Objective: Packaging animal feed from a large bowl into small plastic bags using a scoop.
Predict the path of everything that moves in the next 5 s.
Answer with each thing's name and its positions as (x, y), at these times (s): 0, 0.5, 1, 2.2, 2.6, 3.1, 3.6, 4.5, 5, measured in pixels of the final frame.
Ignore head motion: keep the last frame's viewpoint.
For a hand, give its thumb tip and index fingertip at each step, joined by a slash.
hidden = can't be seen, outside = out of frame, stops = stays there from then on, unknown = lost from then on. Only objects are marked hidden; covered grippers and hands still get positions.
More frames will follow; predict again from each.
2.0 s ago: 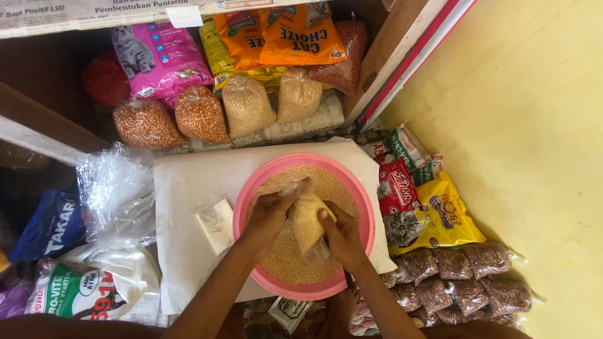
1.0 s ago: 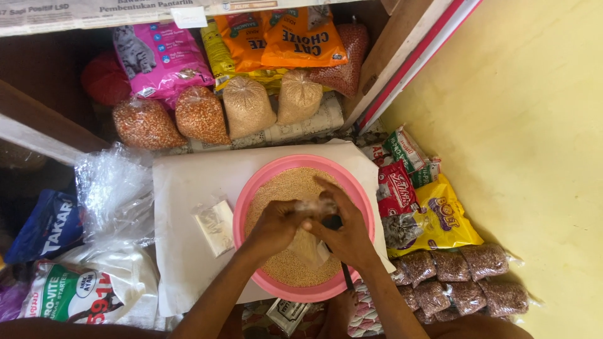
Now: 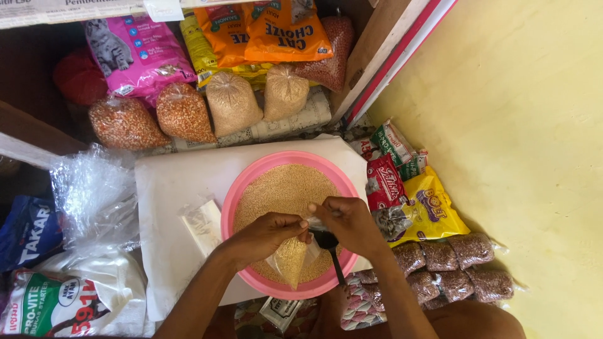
small bag of grain feed: (290, 257) (286, 258) (281, 255) (285, 228) (288, 227) (291, 229) (283, 227) stops
left hand: (307, 225)/(303, 245) (302, 219)/(300, 239) (296, 226)/(299, 239) (289, 213)/(288, 214) (289, 207)/(289, 216) (291, 209)/(288, 219) (283, 215)/(285, 214) stops
right hand: (322, 196)/(327, 218) (358, 171)/(353, 197) (300, 212)/(314, 229) (296, 208)/(285, 205) (296, 207)/(294, 213) (297, 210)/(296, 211) (291, 215)/(293, 216) (285, 215)/(284, 211) (289, 219)/(287, 213)

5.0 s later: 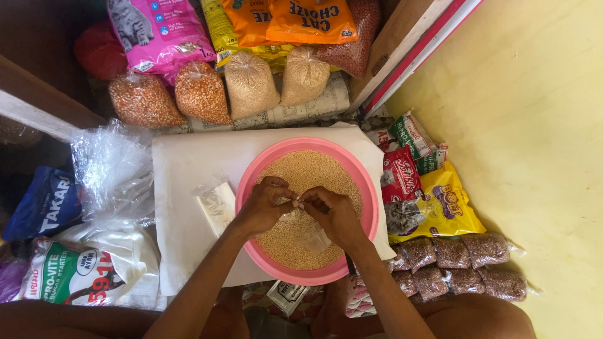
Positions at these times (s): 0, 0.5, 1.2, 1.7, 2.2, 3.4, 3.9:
small bag of grain feed: (294, 215) (293, 215) (298, 210) (303, 210) (302, 200) (325, 183) (330, 194)
left hand: (295, 206)/(296, 203) (296, 205)/(296, 200) (306, 207)/(301, 202) (303, 200)/(304, 196) (298, 190)/(303, 184) (300, 204)/(302, 201) (306, 187)/(302, 185)
right hand: (304, 208)/(302, 203) (305, 206)/(300, 203) (308, 200)/(305, 198) (312, 198)/(311, 197) (292, 221)/(303, 173) (330, 193)/(342, 179) (326, 201)/(342, 179)

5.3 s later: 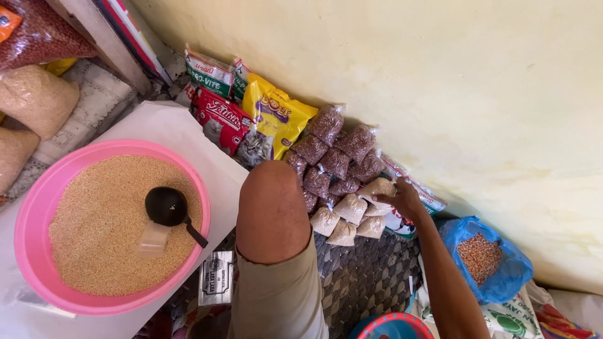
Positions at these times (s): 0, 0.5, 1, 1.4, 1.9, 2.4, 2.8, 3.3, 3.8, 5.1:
small bag of grain feed: (379, 190) (374, 188) (380, 203) hidden hidden hidden hidden hidden hidden hidden
pack of small plastic bags: (42, 303) (42, 303) (42, 303) (42, 303) (205, 206) (211, 219) (228, 250) (226, 253) (222, 274) (211, 308)
right hand: (376, 198)/(387, 185) (362, 196)/(381, 184) (386, 194)/(407, 184) (360, 208)/(365, 181) (267, 243)/(266, 222) (240, 225)/(235, 200) (232, 230)/(228, 219) (240, 236)/(246, 234) (238, 241)/(240, 245) (260, 205)/(256, 209)

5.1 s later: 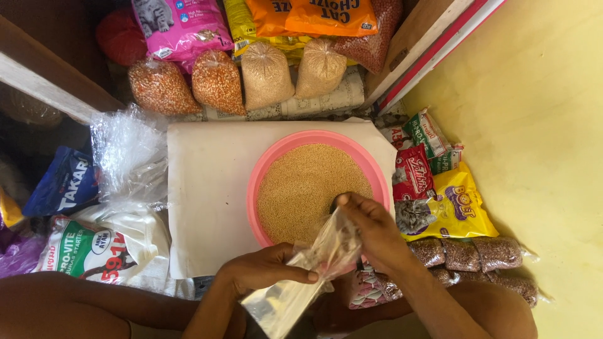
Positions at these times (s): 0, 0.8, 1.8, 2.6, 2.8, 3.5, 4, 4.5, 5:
pack of small plastic bags: (282, 299) (209, 187) (220, 190) stops
single clear plastic bag: (334, 243) (328, 213) (311, 257) (310, 208) (324, 211) (320, 218) (304, 178) (328, 198) (319, 195)
left hand: (312, 277)/(307, 263) (203, 167)/(194, 166) (311, 244)/(305, 247) (342, 231)/(326, 218) (330, 228)/(333, 222) (320, 216)/(323, 212) (320, 219)/(325, 208) (317, 210)/(318, 205) (318, 213)/(317, 199)
right hand: (345, 203)/(336, 205) (359, 180)/(349, 192) (326, 231)/(322, 236) (329, 223)/(350, 224) (324, 240)/(342, 232) (315, 234)/(331, 233) (330, 219)/(330, 207) (340, 198)/(333, 203) (329, 208)/(331, 204)

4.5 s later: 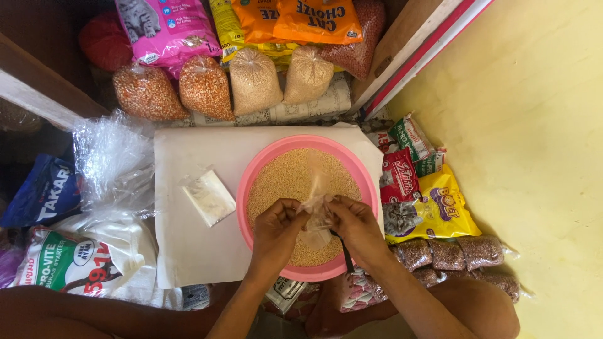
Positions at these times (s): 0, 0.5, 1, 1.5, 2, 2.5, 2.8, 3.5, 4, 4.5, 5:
single clear plastic bag: (317, 202) (308, 200) (311, 200) (304, 210) (305, 196) (299, 205) (304, 193) (291, 174) (303, 176) stops
black plastic scoop: (348, 260) (348, 260) (348, 260) (348, 260) (348, 260) (348, 260) (348, 260) (348, 260) (348, 260) (328, 208) (318, 214)
small clear measuring cup: hidden (318, 235) (318, 235) (318, 235) (318, 235) (318, 235) (318, 235) (318, 235) (308, 221) (283, 208) (281, 211)
left hand: (306, 215)/(307, 209) (307, 218)/(306, 204) (299, 214)/(301, 211) (294, 205)/(294, 210) (303, 214)/(296, 209) (288, 198)/(287, 202) (300, 213)/(293, 211) (298, 189)/(284, 174) (303, 198)/(300, 203) (280, 190)/(282, 198) (270, 193)/(281, 205)
right hand: (329, 203)/(322, 208) (318, 212)/(320, 209) (317, 216)/(319, 208) (314, 208)/(312, 203) (314, 208)/(320, 212) (311, 203)/(314, 207) (312, 206)/(317, 211) (320, 245)/(320, 233) (321, 225)/(318, 224) (341, 228)/(351, 225) (335, 223)/(335, 220)

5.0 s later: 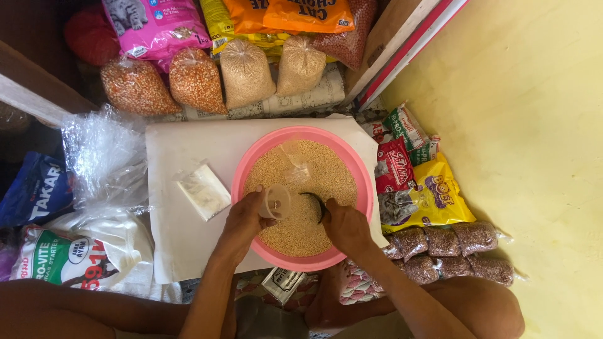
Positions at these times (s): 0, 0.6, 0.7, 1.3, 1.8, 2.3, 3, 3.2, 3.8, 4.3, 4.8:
black plastic scoop: (313, 205) (323, 202) (318, 203) (338, 186) (325, 211) (321, 207) (324, 209) (327, 207) (339, 195) (339, 198) (334, 202)
small clear measuring cup: (275, 202) (292, 209) (297, 213) (296, 214) (293, 207) (304, 215) (305, 215) stops
left hand: (264, 185)/(276, 197) (281, 194)/(291, 202) (285, 195)/(294, 203) (279, 193)/(294, 210) (278, 195)/(286, 205) (292, 208)/(304, 215) (291, 207)/(306, 214) (293, 208)/(307, 213) (294, 208)/(309, 214) (290, 201)/(302, 213) (293, 197)/(306, 213)
right hand: (331, 214)/(330, 211) (345, 217)/(344, 216) (342, 218)/(340, 214) (363, 208)/(358, 194) (344, 221)/(345, 219) (344, 224)/(346, 212) (346, 232)/(348, 219) (346, 231)/(350, 219) (356, 219)/(358, 207) (357, 213)/(358, 211) (323, 235)/(325, 199)

